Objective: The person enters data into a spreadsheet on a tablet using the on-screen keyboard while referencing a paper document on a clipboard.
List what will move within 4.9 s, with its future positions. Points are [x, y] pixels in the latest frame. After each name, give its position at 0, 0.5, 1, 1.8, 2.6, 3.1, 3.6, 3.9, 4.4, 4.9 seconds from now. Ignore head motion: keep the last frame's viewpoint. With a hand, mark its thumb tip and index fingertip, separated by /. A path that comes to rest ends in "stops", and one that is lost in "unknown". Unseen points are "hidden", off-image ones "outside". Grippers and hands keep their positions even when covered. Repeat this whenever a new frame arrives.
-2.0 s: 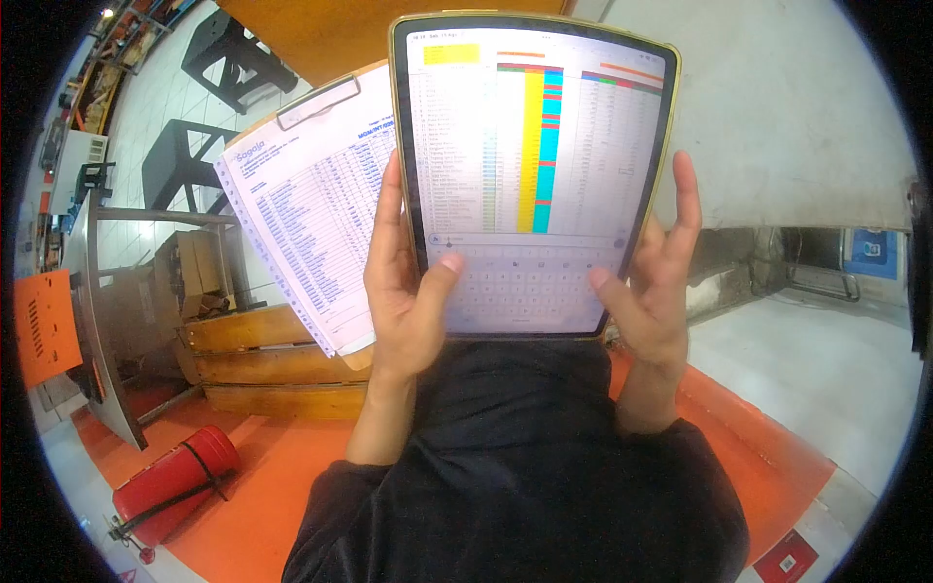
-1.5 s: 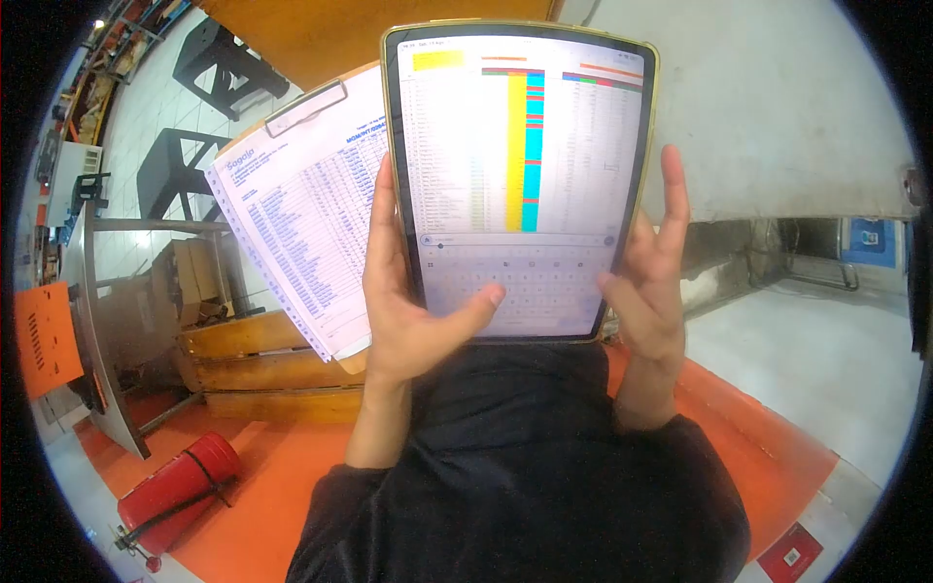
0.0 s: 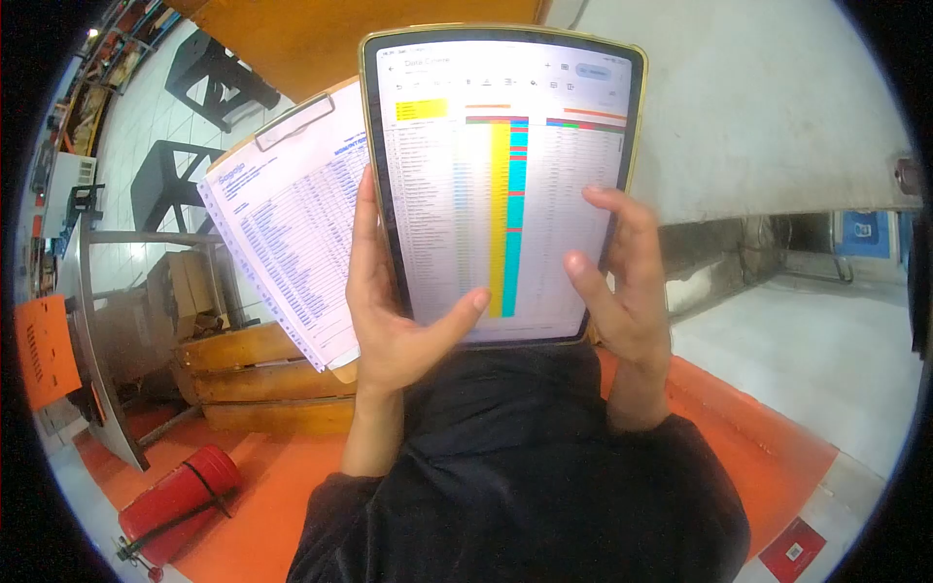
tablet in yellow case: [500, 187] [498, 190] [493, 187] [482, 182] [472, 194] [501, 193] [513, 194] [522, 194] [516, 194] [452, 184]
left hand: [490, 289]/[376, 172] [486, 289]/[376, 176] [463, 286]/[376, 182] unknown
right hand: [575, 255]/[594, 188] [566, 257]/[583, 201] [569, 252]/[595, 194] [548, 247]/[586, 168] [557, 249]/[588, 171] [578, 232]/[600, 181] [594, 223]/[606, 189] [586, 220]/[608, 190] [595, 228]/[612, 186] [527, 298]/[567, 167]

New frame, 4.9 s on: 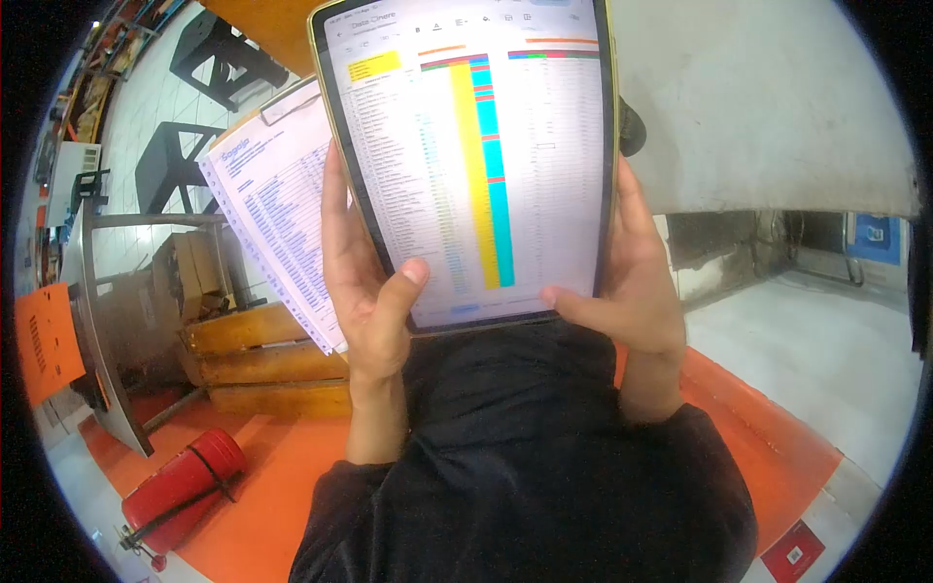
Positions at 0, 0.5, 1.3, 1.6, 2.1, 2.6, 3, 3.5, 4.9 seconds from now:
tablet in yellow case: [478, 157] [486, 161] [493, 164] [492, 162] [490, 157] [506, 161] [504, 161] [502, 161] [498, 165]
left hand: [426, 259]/[334, 149] [431, 276]/[350, 148] [451, 266]/[349, 154] [446, 267]/[348, 154] [448, 267]/[350, 147] [468, 272]/[361, 153] [458, 269]/[361, 153] [471, 276]/[364, 152] [466, 278]/[360, 157]
right hand: [556, 283]/[599, 145] [574, 260]/[597, 158] [585, 247]/[606, 162] [584, 247]/[603, 162] [587, 233]/[628, 147] [585, 239]/[613, 152] [592, 233]/[639, 142] [582, 224]/[621, 144] [589, 252]/[622, 154]

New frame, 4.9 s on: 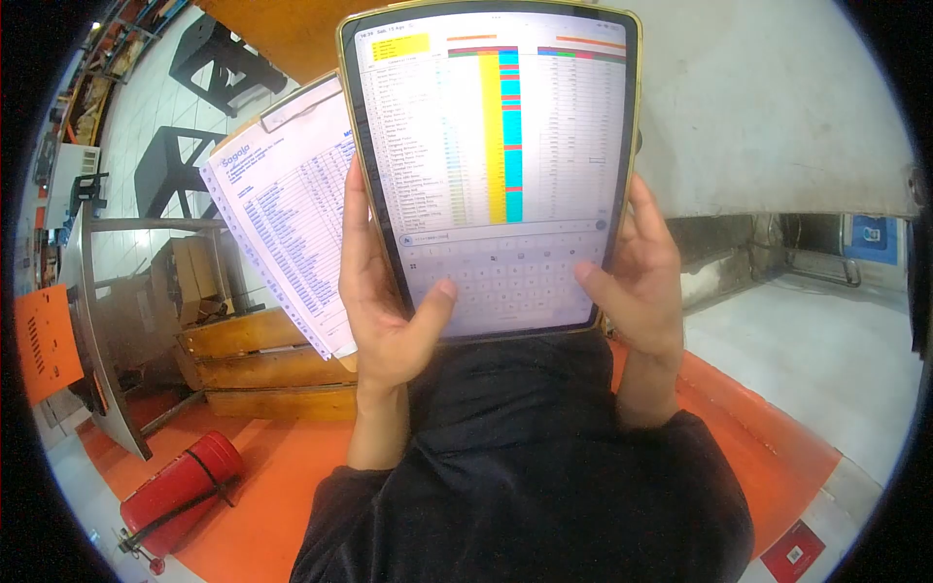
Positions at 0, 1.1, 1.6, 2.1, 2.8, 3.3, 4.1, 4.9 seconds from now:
tablet in yellow case: [494, 173] [502, 176] [504, 176] [502, 169] [542, 191] [549, 186] [549, 188] [557, 183]
left hand: [463, 283]/[360, 165] [469, 281]/[369, 163] [451, 280]/[365, 165] [469, 285]/[367, 163] [321, 359]/[322, 345] [397, 380]/[387, 347] [393, 383]/[390, 362] [395, 415]/[387, 404]
right hand: [583, 258]/[616, 161] [610, 234]/[612, 170] [609, 239]/[615, 171] [603, 244]/[621, 170] [614, 250]/[625, 169] [603, 258]/[635, 172] [600, 260]/[635, 176] [607, 264]/[639, 178]

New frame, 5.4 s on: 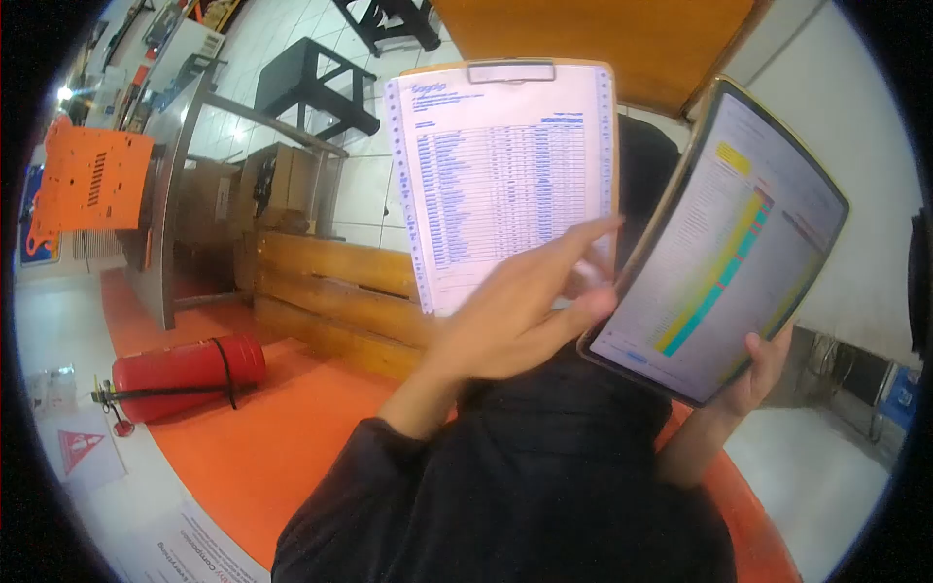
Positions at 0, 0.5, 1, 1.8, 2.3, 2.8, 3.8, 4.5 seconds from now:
tablet in yellow case: [717, 245] [703, 244] [703, 238] [705, 253] [708, 256] [709, 255] [676, 229] [683, 222]
left hand: [616, 300]/[610, 231] [629, 259]/[645, 213] [625, 264]/[624, 213] [634, 277]/[625, 215] [630, 302]/[623, 215] [639, 299]/[627, 211] [612, 294]/[598, 203] [618, 300]/[602, 203]
right hand: [761, 336]/[774, 278] [751, 335]/[763, 274] [735, 330]/[760, 268] [736, 322]/[757, 262] [741, 312]/[755, 264] [745, 312]/[753, 264] [678, 348]/[740, 252] [702, 321]/[752, 260]

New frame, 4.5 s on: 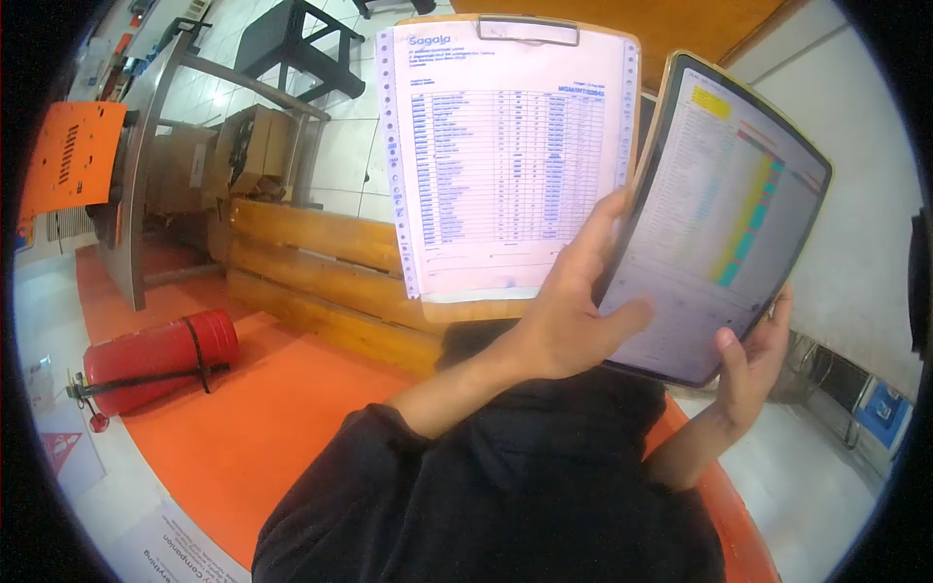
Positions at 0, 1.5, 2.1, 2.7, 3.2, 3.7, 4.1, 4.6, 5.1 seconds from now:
tablet in yellow case: [714, 222] [709, 232] [707, 233] [710, 231] [708, 232] [713, 237] [716, 245] stops
left hand: [641, 301]/[632, 189] [631, 284]/[621, 183] [628, 273]/[610, 182] [644, 311]/[633, 191] [641, 310]/[633, 188] [642, 304]/[634, 185] [644, 312]/[642, 197] [644, 315]/[646, 203] [657, 314]/[634, 193]
right hand: [723, 329]/[772, 267] [714, 320]/[776, 250] [725, 326]/[775, 252] [710, 312]/[774, 251] [719, 306]/[775, 249] [752, 307]/[778, 261] [752, 297]/[769, 267] [764, 296]/[765, 276] [743, 317]/[776, 263]

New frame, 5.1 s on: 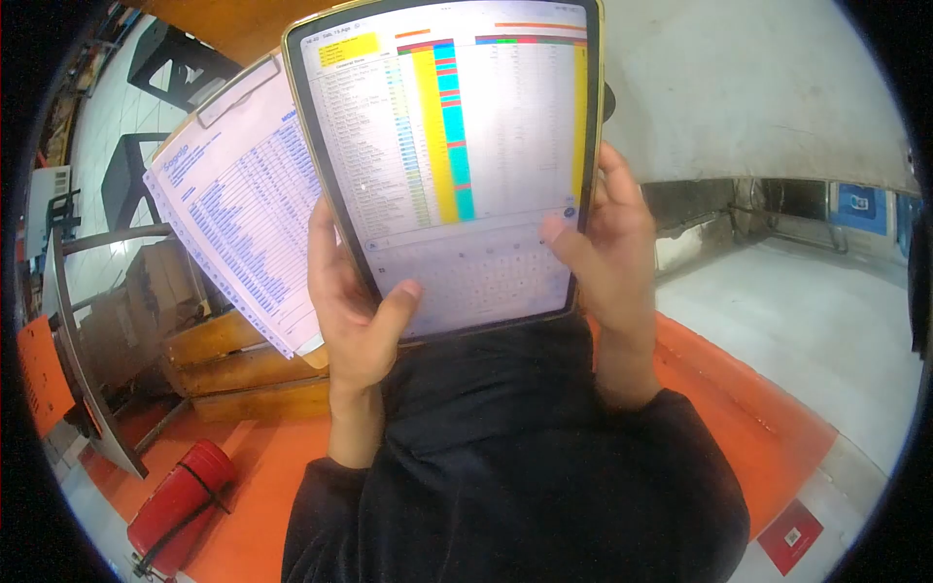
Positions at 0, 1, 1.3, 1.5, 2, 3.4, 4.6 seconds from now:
tablet in yellow case: [455, 166] [437, 163] [455, 168] [469, 170] [482, 171] [481, 159] [457, 157]
left hand: [417, 282]/[342, 180] [457, 267]/[334, 163] [433, 277]/[338, 172] [439, 281]/[353, 179] [443, 284]/[364, 178] [443, 293]/[363, 188] [425, 281]/[351, 180]
right hand: [548, 220]/[573, 132] [540, 262]/[570, 123] [542, 223]/[569, 137] [550, 201]/[574, 153] [555, 194]/[580, 151] [546, 198]/[580, 144] [548, 189]/[560, 139]

